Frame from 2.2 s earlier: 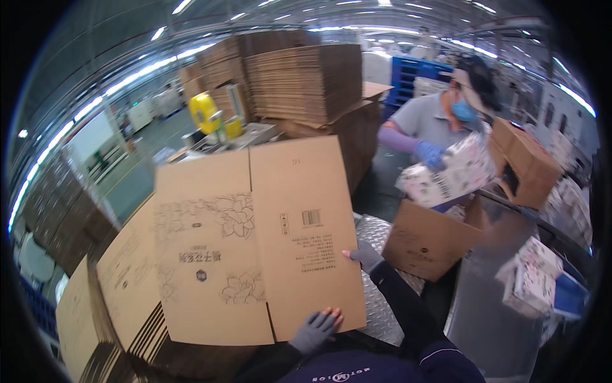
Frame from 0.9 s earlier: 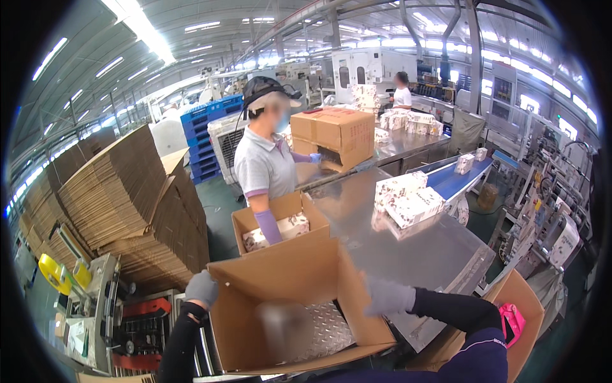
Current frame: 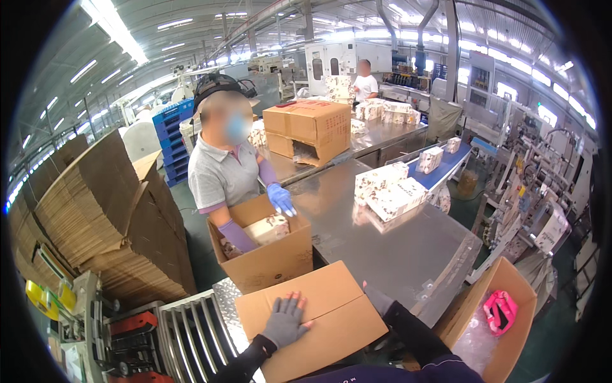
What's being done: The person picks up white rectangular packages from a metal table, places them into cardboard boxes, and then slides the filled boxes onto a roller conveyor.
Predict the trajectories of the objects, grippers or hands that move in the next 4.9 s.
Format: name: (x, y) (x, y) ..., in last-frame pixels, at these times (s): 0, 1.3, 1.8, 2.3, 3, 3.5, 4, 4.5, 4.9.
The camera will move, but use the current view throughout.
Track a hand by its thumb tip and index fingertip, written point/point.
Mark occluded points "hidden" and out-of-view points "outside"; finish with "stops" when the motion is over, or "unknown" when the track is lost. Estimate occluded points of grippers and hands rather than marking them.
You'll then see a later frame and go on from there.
brown printed cardboard box: (311, 321) (288, 304) (275, 324) (270, 341) (289, 302) (288, 297) stops
white floral tissue package: (381, 179) (381, 179) (381, 179) (381, 179) (384, 174) (372, 205) (368, 237) (371, 238) (301, 269)
white floral tissue package: (430, 160) (430, 160) (430, 160) (430, 160) (430, 160) (430, 160) (382, 180) (390, 207) (392, 216)
left hand: (307, 317)/(303, 298) (238, 328)/(237, 316) (229, 327)/(229, 330) (233, 343)/(222, 345) (309, 260)/(308, 237) (367, 232)/(370, 206) (372, 252)/(373, 230) (369, 241)/(374, 226) (286, 297)/(274, 264)
right hand: (361, 284)/(346, 296) (334, 289)/(339, 256) (341, 303)/(341, 301) (394, 206)/(400, 194) (396, 189)/(403, 175) (398, 227)/(394, 216) (364, 185)/(364, 178) (389, 219)/(393, 206) (400, 226)/(406, 218)

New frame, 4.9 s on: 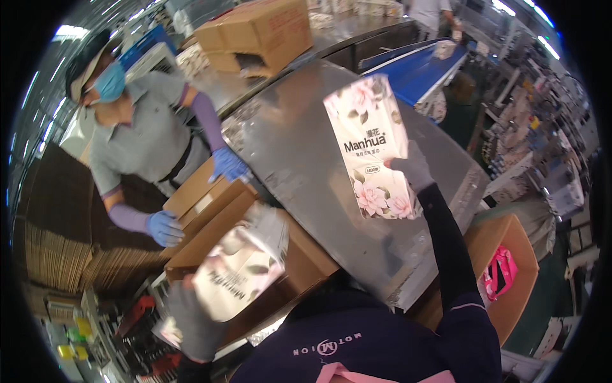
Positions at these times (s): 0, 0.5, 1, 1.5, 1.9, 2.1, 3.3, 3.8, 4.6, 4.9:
brown printed cardboard box: (251, 273) (251, 273) (264, 267) (250, 279) (262, 266) (260, 263) (258, 269) stops
white floral tissue package: (232, 271) (293, 294) (300, 283) (300, 283) (300, 283) (300, 283) (300, 283) (300, 283) hidden hidden
white floral tissue package: (371, 148) (276, 272) (283, 263) stops
white floral tissue package: (444, 50) (444, 50) (444, 50) (444, 50) (444, 50) (444, 50) (396, 108) (367, 145) (367, 112) (376, 134)
white floral tissue package: hidden hidden hidden (442, 42) (442, 42) (442, 42) (442, 42) (442, 42) (357, 94) (358, 125)
left hand: (228, 302)/(196, 275) (273, 310)/(257, 308) (263, 296)/(251, 289) (236, 305)/(225, 299) (274, 291)/(263, 277) (281, 299)/(275, 283) (283, 266)/(280, 250) (354, 208)/(346, 164) (353, 207)/(351, 174) (359, 214)/(367, 193)
right hand: (385, 162)/(394, 147) (278, 275)/(263, 266) (328, 244)/(326, 224) (302, 274)/(312, 248) (330, 254)/(330, 241) (325, 257)/(328, 247) (371, 144)/(376, 122) (367, 186)/(370, 171) (331, 116)/(334, 94) (364, 145)/(374, 125)

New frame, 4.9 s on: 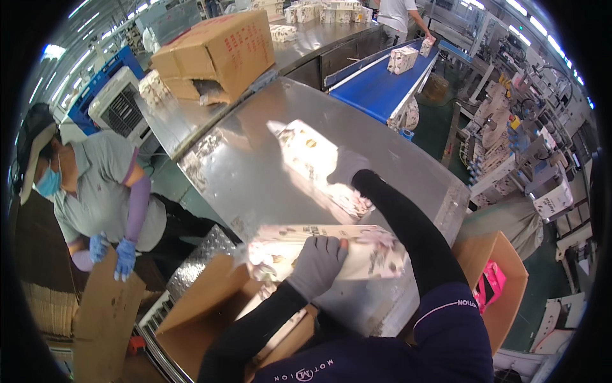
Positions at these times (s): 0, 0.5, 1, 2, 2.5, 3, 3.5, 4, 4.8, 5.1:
white floral tissue package: (325, 253) (261, 350) (262, 343) (255, 351) (263, 342) (276, 332) hidden hidden hidden (267, 347)
white floral tissue package: (320, 170) (175, 347) (232, 306) stops
white floral tissue package: (403, 60) (403, 60) (403, 60) (403, 60) (403, 60) (330, 120) (308, 194) (314, 228) (246, 345) (239, 336)
white floral tissue package: (427, 46) (427, 46) (427, 46) (427, 46) (427, 46) (427, 46) (427, 46) (333, 108) (363, 240) (174, 331)
left hand: (328, 264)/(336, 242) (263, 353)/(253, 332) (271, 360)/(259, 328) (276, 356)/(261, 325) (273, 358)/(261, 328) (273, 354)/(258, 329) (302, 247)/(292, 210) (318, 247)/(322, 209) (244, 343)/(213, 327) (245, 336)/(234, 316)
right hand: (331, 180)/(341, 154) (250, 317)/(225, 291) (243, 313)/(235, 293) (254, 301)/(249, 292) (266, 290)/(247, 280) (310, 128)/(306, 116) (335, 217)/(334, 190) (309, 129)/(305, 124) (386, 200)/(374, 194) (263, 271)/(252, 250)

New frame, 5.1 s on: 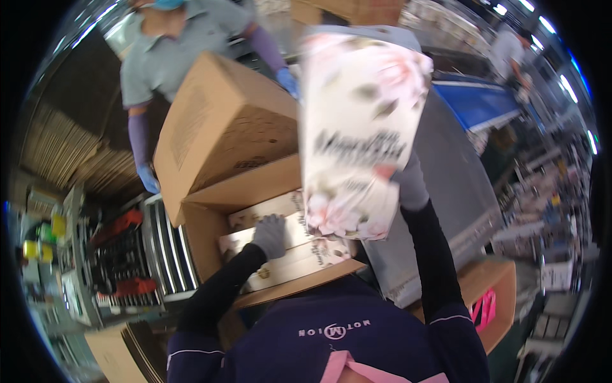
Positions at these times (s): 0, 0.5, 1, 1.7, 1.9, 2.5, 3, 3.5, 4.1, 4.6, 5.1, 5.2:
brown printed cardboard box: (268, 235) (263, 236) (201, 246) (172, 251) (175, 259) (156, 247) (115, 248) (105, 260) (111, 247) (88, 311) stops
brown printed cardboard box: (115, 356) (115, 356) (115, 356) (115, 356) (115, 356) (115, 356) (115, 356) (115, 356) (87, 382) outside outside outside
white floral tissue package: (277, 237) (155, 244) (155, 244) (155, 244) (155, 244) hidden hidden hidden hidden hidden hidden hidden
white floral tissue package: (359, 134) (256, 208) (188, 225) hidden hidden hidden hidden hidden hidden hidden hidden hidden
left hand: (275, 243)/(275, 219) (197, 257)/(181, 244) (144, 255)/(143, 251) (147, 214)/(143, 211) (144, 228)/(139, 223) (153, 229)/(144, 219) (116, 236)/(108, 232) (163, 276)/(142, 270) (140, 341)/(126, 334) (189, 334)/(182, 330) (254, 337)/(241, 328) (267, 338)/(258, 330)
right hand: (376, 166)/(371, 146) (274, 231)/(258, 203) (292, 229)/(296, 214) (212, 252)/(207, 218) (207, 245)/(211, 213) (213, 237)/(228, 224) (142, 223)/(148, 207) (157, 243)/(165, 223) (138, 261)/(141, 246) (144, 312)/(138, 312) (176, 312)/(185, 320) (179, 315)/(184, 321)

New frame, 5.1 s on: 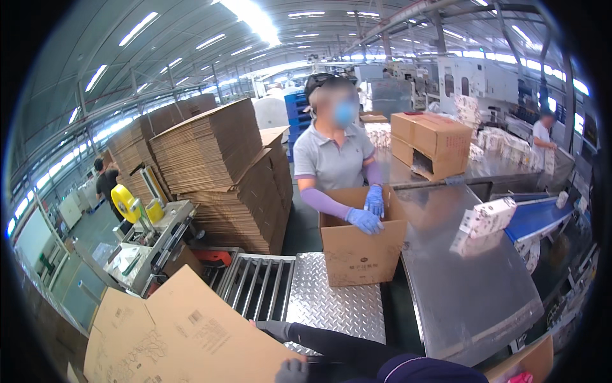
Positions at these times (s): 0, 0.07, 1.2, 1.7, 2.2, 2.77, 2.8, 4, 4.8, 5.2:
brown printed cardboard box: (182, 335) (200, 329) (376, 302) (349, 283) (361, 293) (354, 297) (351, 299) (374, 275) (342, 286) (377, 283)
left hand: (312, 365)/(309, 351) (323, 371)/(323, 358) (295, 316)/(289, 310) (289, 251)/(283, 251) (366, 291)/(362, 278) (336, 290)/(343, 275) (329, 286)/(335, 272) (316, 284)/(314, 277) (290, 281)/(286, 277) (331, 280)/(327, 275)
right hand: (258, 316)/(255, 329) (257, 320)/(253, 329) (390, 266)/(425, 264) (397, 306)/(426, 278) (378, 350)/(375, 328) (400, 319)/(390, 318) (396, 320)/(387, 321) (412, 293)/(434, 267) (386, 313)/(391, 300) (467, 339)/(482, 336)

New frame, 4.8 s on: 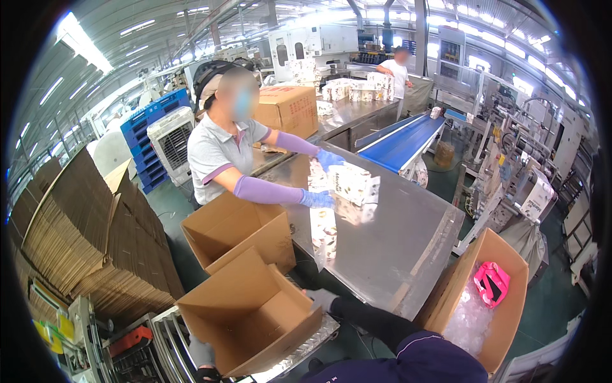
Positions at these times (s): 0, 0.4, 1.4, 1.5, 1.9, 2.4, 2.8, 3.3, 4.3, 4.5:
brown printed cardboard box: (251, 314) (278, 293) (277, 289) (285, 288) (277, 292) (279, 291) stops
left hand: (205, 337)/(199, 336) (237, 315)/(231, 312) (229, 306)/(215, 307) (240, 307)/(226, 306) (252, 314)/(230, 309) (255, 313)/(233, 309) (256, 311)/(235, 308) (259, 310)/(239, 307) (256, 309)/(237, 307) (253, 311)/(234, 308)
right hand: (308, 305)/(304, 291) (400, 277)/(411, 266) (403, 281)/(414, 271) (406, 281)/(417, 271) (457, 266)/(474, 258) (472, 271)/(475, 269) (472, 270)/(476, 269) (474, 269)/(477, 270) (477, 263)/(478, 266) (472, 263)/(475, 265)

